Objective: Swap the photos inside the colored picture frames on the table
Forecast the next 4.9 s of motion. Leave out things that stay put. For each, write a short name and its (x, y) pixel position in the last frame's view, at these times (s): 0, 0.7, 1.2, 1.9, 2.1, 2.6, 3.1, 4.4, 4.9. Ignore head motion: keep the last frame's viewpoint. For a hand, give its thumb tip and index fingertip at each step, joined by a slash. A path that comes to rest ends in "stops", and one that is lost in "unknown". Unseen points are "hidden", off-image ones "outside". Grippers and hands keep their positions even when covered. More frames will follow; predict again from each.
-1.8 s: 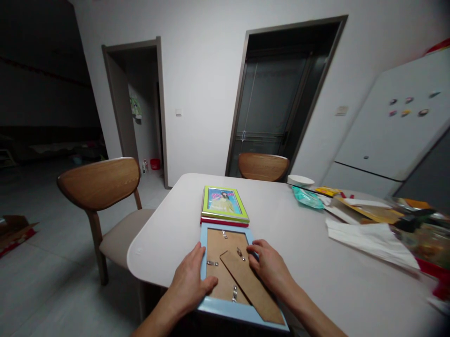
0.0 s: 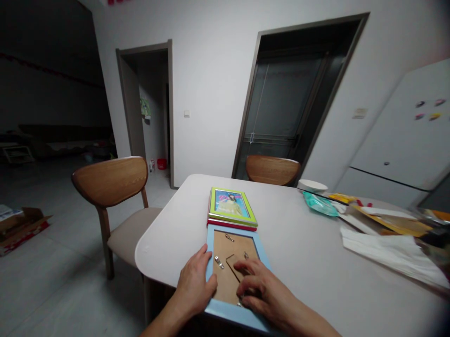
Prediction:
light blue picture frame: (239, 273) (239, 273) (240, 271) (240, 270) (242, 271) (258, 268) (261, 278) (259, 301) (262, 279)
brown backing board of blue frame: (238, 271) (238, 261) (182, 251) (177, 247) stops
pink couple photo with cream back: hidden hidden (241, 271) (242, 271) (243, 272) (253, 257) (217, 263) (264, 257) (268, 278)
left hand: (211, 274)/(212, 251) (215, 261)/(213, 245) (166, 240)/(165, 235) (219, 292)/(221, 264) (226, 302)/(227, 270) (269, 310)/(257, 250) (194, 268)/(193, 250) (239, 267)/(239, 251) (262, 333)/(258, 297)
right hand: (244, 300)/(238, 299) (246, 273)/(236, 258) (259, 259)/(260, 246) (253, 263)/(249, 259) (262, 264)/(259, 243) (271, 241)/(273, 219) (286, 264)/(282, 249) (280, 244)/(265, 237) (277, 255)/(272, 241)

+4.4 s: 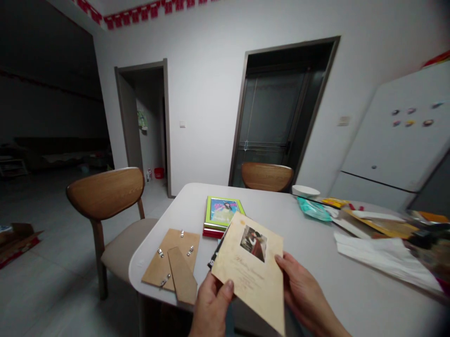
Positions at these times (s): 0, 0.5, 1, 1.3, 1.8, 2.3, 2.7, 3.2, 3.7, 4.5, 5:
light blue picture frame: (253, 314) (257, 291) (255, 291) (253, 289) (248, 287) (244, 284) stops
brown backing board of blue frame: (174, 260) (174, 260) (174, 260) (174, 260) (174, 260) (174, 260) (175, 260) (191, 259) (240, 282) stops
pink couple photo with cream back: (252, 267) (260, 289) (255, 289) (255, 290) (249, 285) (242, 283) (241, 275) (241, 275) hidden hidden hidden
left hand: (233, 279)/(233, 262) outside/(255, 311) (245, 322)/(250, 309) (245, 322)/(247, 304) outside/(246, 309) outside/(239, 320) (161, 304)/(166, 270) (186, 292)/(185, 265) (237, 326)/(236, 295) outside/(228, 300) outside/(229, 305)
right hand: (273, 254)/(260, 246) (273, 265)/(268, 250) (268, 267)/(262, 262) (269, 263)/(264, 257) (260, 264)/(256, 263) (252, 263)/(251, 269) (186, 287)/(188, 267) (212, 284)/(202, 261) (268, 311)/(255, 292) (252, 277)/(247, 274) (257, 279)/(251, 279)

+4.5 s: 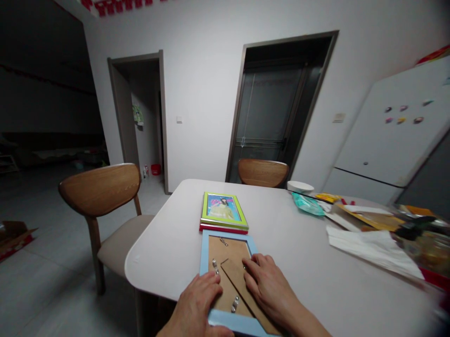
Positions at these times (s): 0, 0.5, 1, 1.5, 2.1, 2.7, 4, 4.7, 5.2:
left hand: outside/(224, 293) outside/(224, 297) outside/(224, 299) outside/(223, 306) outside/(222, 309) (220, 322)/(223, 309) (215, 323)/(226, 308) outside/(226, 309) (229, 336)/(228, 295)
right hand: (247, 270)/(242, 267) (251, 271)/(246, 272) (219, 273)/(213, 274) (215, 270)/(212, 273) (215, 267)/(212, 273) (215, 265)/(214, 273) (219, 263)/(218, 273) (229, 239)/(229, 243) (231, 236)/(232, 237)

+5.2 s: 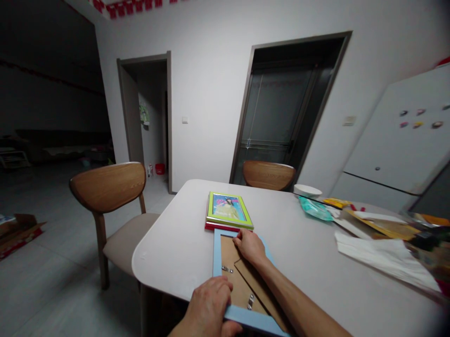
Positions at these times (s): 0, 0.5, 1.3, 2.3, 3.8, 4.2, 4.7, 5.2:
light blue picture frame: (246, 275) (246, 274) (267, 273) (326, 254) (313, 256) stops
brown backing board of blue frame: (245, 275) (244, 272) (268, 272) hidden hidden hidden hidden hidden
pink couple photo with cream back: hidden hidden hidden (326, 253) (314, 255) stops
lime green picture frame: (229, 209) (229, 209) (229, 209) (229, 209) (258, 233) (251, 280) (242, 278) (240, 277)
brown backing board of green frame: hidden hidden hidden hidden hidden (253, 279) (242, 275) (240, 275)
left hand: (235, 336)/(234, 295) (235, 330)/(232, 305) (265, 319)/(267, 307) (311, 270)/(292, 250) (253, 228)/(242, 210) (231, 274)/(219, 242) (214, 278)/(209, 248) (212, 279)/(208, 248)
right hand: (236, 237)/(237, 238) (249, 296)/(243, 302) (321, 282)/(301, 273) (360, 258)/(357, 253) (280, 263)/(272, 236) (224, 316)/(216, 293) (255, 274)/(246, 263) (258, 263)/(253, 267)

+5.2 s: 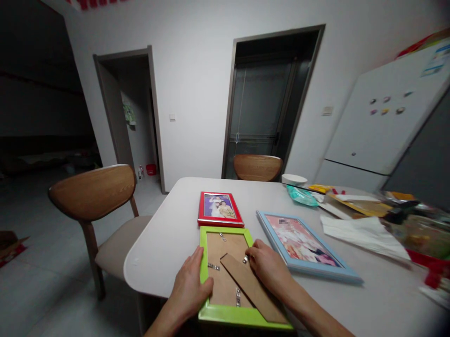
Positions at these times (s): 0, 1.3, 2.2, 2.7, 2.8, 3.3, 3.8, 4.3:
brown backing board of green frame: (236, 271) (236, 272) (235, 271) (233, 270) (231, 268) (235, 268) (197, 257) (175, 262)
photo of woman in yellow dress with cream back: (223, 201) (223, 201) (223, 201) (223, 201) (223, 201) (223, 201) (223, 201) (241, 269)
left hand: (208, 279)/(203, 248) (208, 278)/(206, 248) (208, 278)/(205, 249) (207, 277)/(204, 249) (207, 277)/(204, 249) (211, 275)/(205, 250) (183, 247)/(184, 251) (161, 256)/(159, 242)
right hand: (253, 257)/(248, 262) (227, 237)/(225, 241) (238, 298)/(232, 298) (237, 279)/(231, 268) (241, 275)/(234, 261) (246, 275)/(234, 254) (243, 255)/(239, 243) (264, 262)/(259, 243)

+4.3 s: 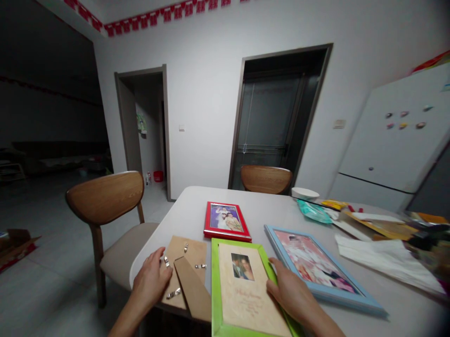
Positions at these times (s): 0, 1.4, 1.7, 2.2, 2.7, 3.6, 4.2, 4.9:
lime green picture frame: (249, 287) (251, 289) (251, 289) (251, 290) (251, 290) (256, 293) (253, 290) (253, 290)
photo of woman in yellow dress with cream back: (248, 286) (213, 283) (214, 283) (211, 273) (215, 261) (265, 286) (254, 282) (252, 281)
left hand: (167, 264)/(166, 249) (191, 300)/(189, 272) (188, 299)/(186, 272) (202, 315)/(218, 273) (210, 286)/(221, 260) (237, 332)/(237, 289) outside/(238, 296) outside/(242, 305)
right hand: (273, 280)/(268, 259) (271, 279)/(266, 267) (262, 279)/(257, 264) (222, 265)/(213, 255) (229, 249)/(223, 239) (274, 264)/(262, 256) (263, 263)/(251, 253) (258, 260)/(256, 260)

